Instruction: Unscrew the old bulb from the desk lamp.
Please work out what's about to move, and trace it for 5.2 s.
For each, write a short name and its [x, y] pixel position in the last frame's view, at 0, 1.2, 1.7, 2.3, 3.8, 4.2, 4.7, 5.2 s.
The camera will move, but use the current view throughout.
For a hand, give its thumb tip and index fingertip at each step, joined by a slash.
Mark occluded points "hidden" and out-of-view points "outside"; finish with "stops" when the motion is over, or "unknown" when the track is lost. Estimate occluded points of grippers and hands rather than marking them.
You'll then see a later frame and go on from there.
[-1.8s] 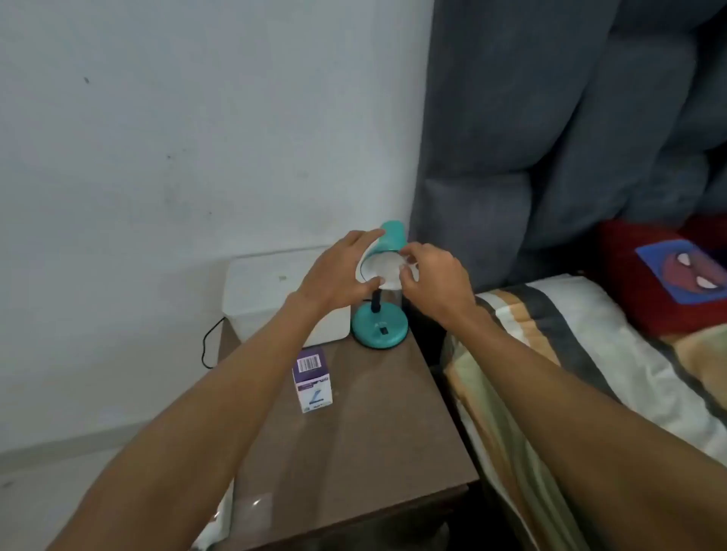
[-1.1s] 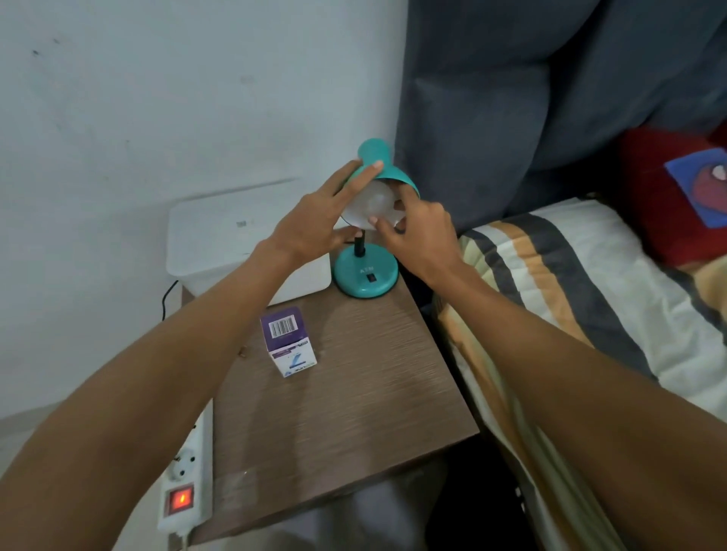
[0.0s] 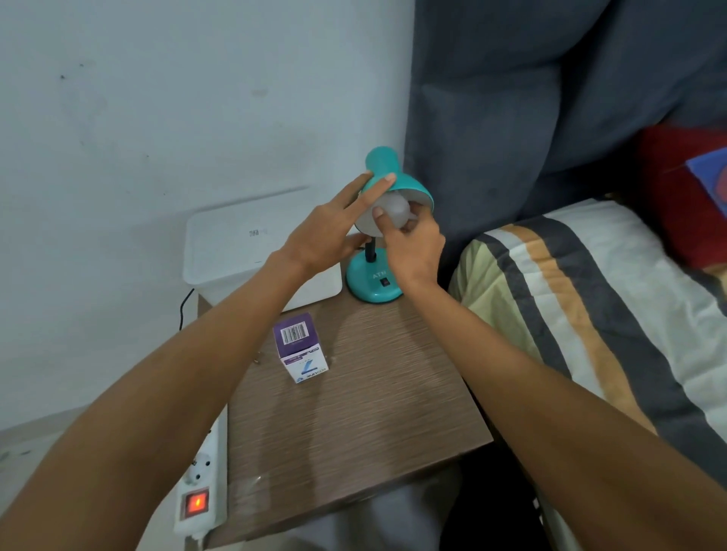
right hand: [378, 210]/[401, 205] [385, 227]/[409, 196] [379, 221]/[409, 198] [381, 219]/[411, 193] [386, 215]/[414, 187] [380, 214]/[407, 192] [382, 216]/[410, 191] [379, 209]/[402, 190]

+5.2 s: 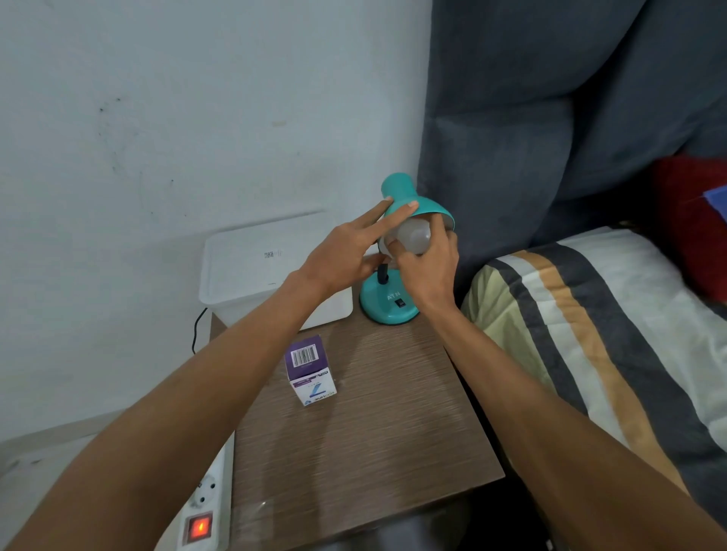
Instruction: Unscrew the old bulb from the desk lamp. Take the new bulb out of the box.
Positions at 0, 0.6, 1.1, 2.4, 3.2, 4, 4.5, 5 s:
white light bulb: [412, 235] [415, 236] [417, 236] [428, 252] [366, 349] [366, 345] hidden hidden
left hand: [387, 259]/[409, 204] [389, 260]/[407, 206] [389, 261]/[408, 206] [380, 275]/[393, 199] [320, 392]/[291, 343] [314, 391]/[286, 340] stops
right hand: [392, 236]/[415, 218] [396, 235]/[418, 221] [398, 243]/[428, 219] [414, 264]/[443, 231] [364, 355]/[383, 323] [363, 352]/[382, 321] [310, 361]/[304, 349] [309, 367]/[301, 347]

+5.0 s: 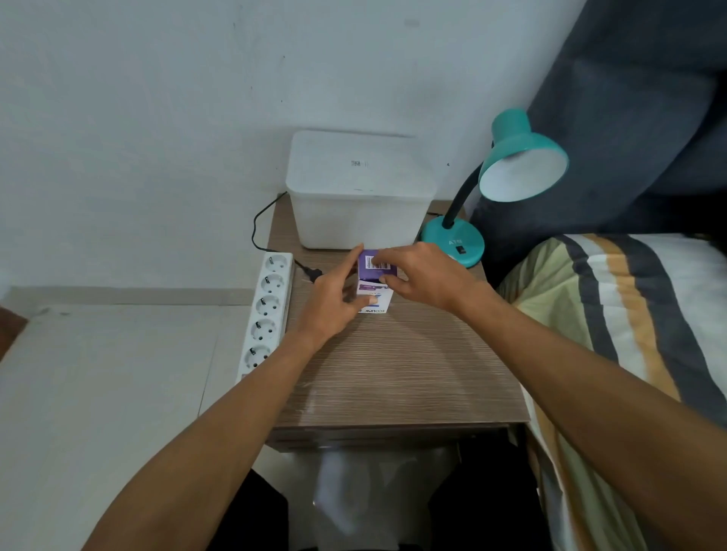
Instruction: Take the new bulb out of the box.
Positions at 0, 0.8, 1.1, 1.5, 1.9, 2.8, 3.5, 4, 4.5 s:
white light bulb: hidden [372, 263] [372, 264] [371, 268] [374, 270] [422, 265] [413, 290] [408, 296] [416, 297]
right hand: [380, 275]/[374, 256] [381, 242]/[388, 233] [373, 265]/[373, 251] [369, 274]/[373, 260] [370, 274]/[371, 256] [414, 224]/[420, 224] [389, 250]/[391, 248] [376, 268]/[389, 247] [411, 261]/[414, 264]

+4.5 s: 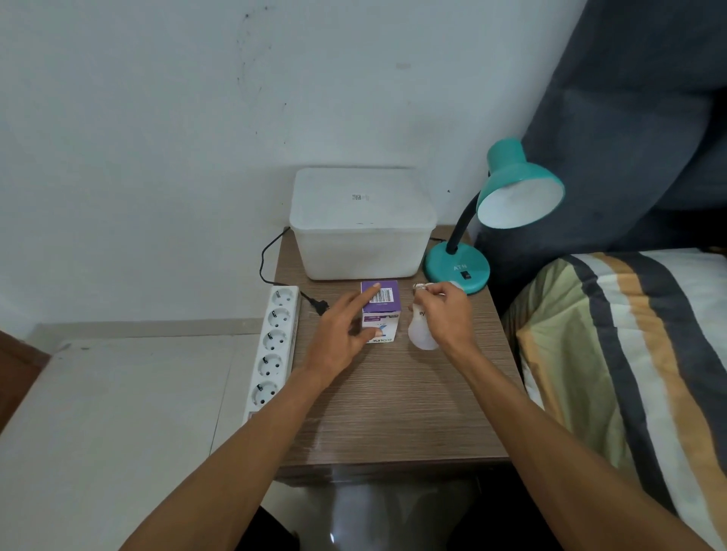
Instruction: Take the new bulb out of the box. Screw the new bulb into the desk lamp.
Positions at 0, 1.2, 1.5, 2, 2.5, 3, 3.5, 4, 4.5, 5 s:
white light bulb: [421, 327] [510, 264] [526, 246] [542, 219] [535, 204] [523, 206] stops
purple and white bulb carton: [381, 310] [377, 282] [383, 290] stops
left hand: [378, 331]/[374, 284] [366, 299]/[368, 260] [379, 303]/[366, 248] [474, 245]/[517, 170] [488, 226]/[530, 173] stops
right hand: [414, 291]/[418, 293] [517, 253]/[513, 246] [510, 263]/[533, 241] [524, 217]/[561, 204] [512, 217]/[553, 186] [504, 209]/[539, 194] [542, 203]/[552, 194] [520, 210]/[541, 206] [535, 199]/[543, 198] [522, 201]/[543, 200]

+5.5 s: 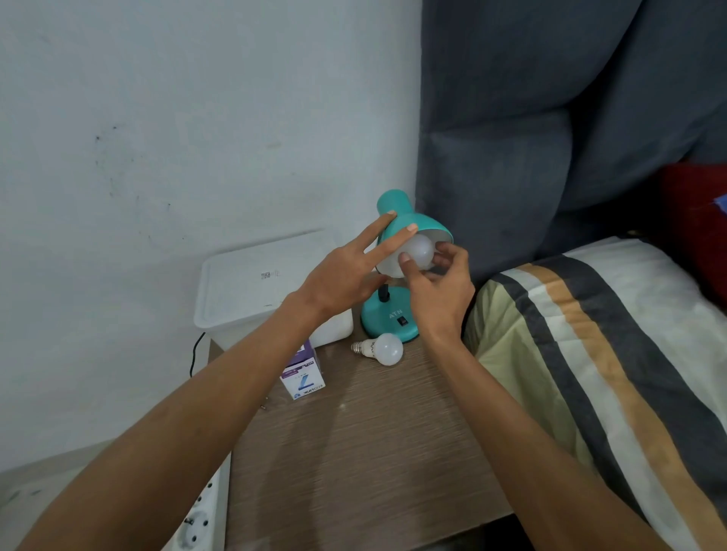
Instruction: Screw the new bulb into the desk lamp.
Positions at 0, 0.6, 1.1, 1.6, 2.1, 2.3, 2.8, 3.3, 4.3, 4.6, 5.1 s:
left hand: [390, 277]/[407, 226] [390, 276]/[407, 225] [391, 276]/[407, 225] [387, 276]/[407, 225] [387, 275]/[406, 225] [388, 275]/[405, 224] [387, 274]/[406, 225] [387, 274]/[405, 225] [386, 275]/[405, 225] [386, 275]/[408, 226] [382, 278]/[371, 212]
right hand: [406, 251]/[433, 245] [407, 246]/[427, 248] [405, 243]/[430, 243] [407, 246]/[433, 242] [399, 256]/[425, 235] [406, 250]/[427, 241] [407, 249]/[422, 245] [402, 255]/[431, 238] [394, 264]/[418, 239] [396, 256]/[420, 240] [422, 255]/[433, 237]

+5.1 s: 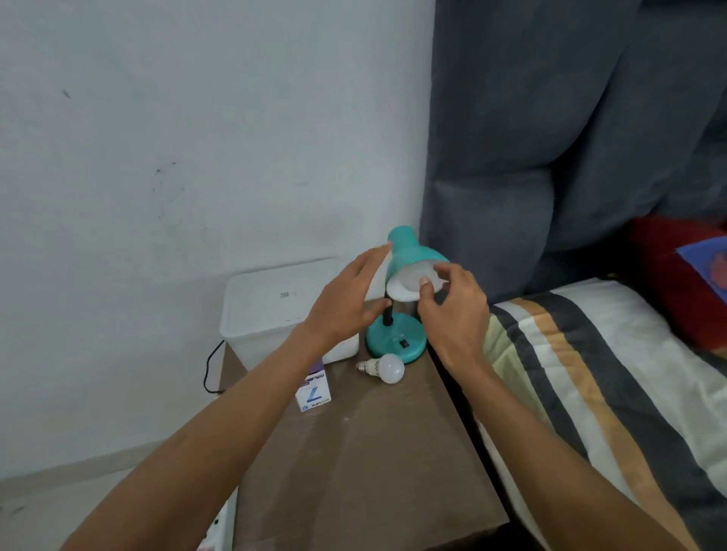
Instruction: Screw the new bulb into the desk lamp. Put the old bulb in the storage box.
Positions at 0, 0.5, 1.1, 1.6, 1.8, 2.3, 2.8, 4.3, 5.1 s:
white storage box lid: [284, 295] [284, 295] [286, 296] [281, 282] [276, 287] [305, 405] [339, 487] stops
left hand: [391, 299]/[385, 243] [268, 295]/[236, 268] [271, 311]/[240, 294] [266, 298]/[230, 279] [259, 308]/[219, 288] [286, 447]/[225, 402] [321, 528]/[252, 479] [268, 336]/[216, 318] [274, 327]/[244, 301]
right hand: [426, 281]/[436, 266] [310, 272]/[317, 253] [317, 296]/[349, 271] [314, 282]/[348, 253] [313, 289]/[348, 257] [350, 421]/[377, 374] [378, 502]/[413, 451] [369, 381]/[379, 356] [367, 365]/[375, 349]

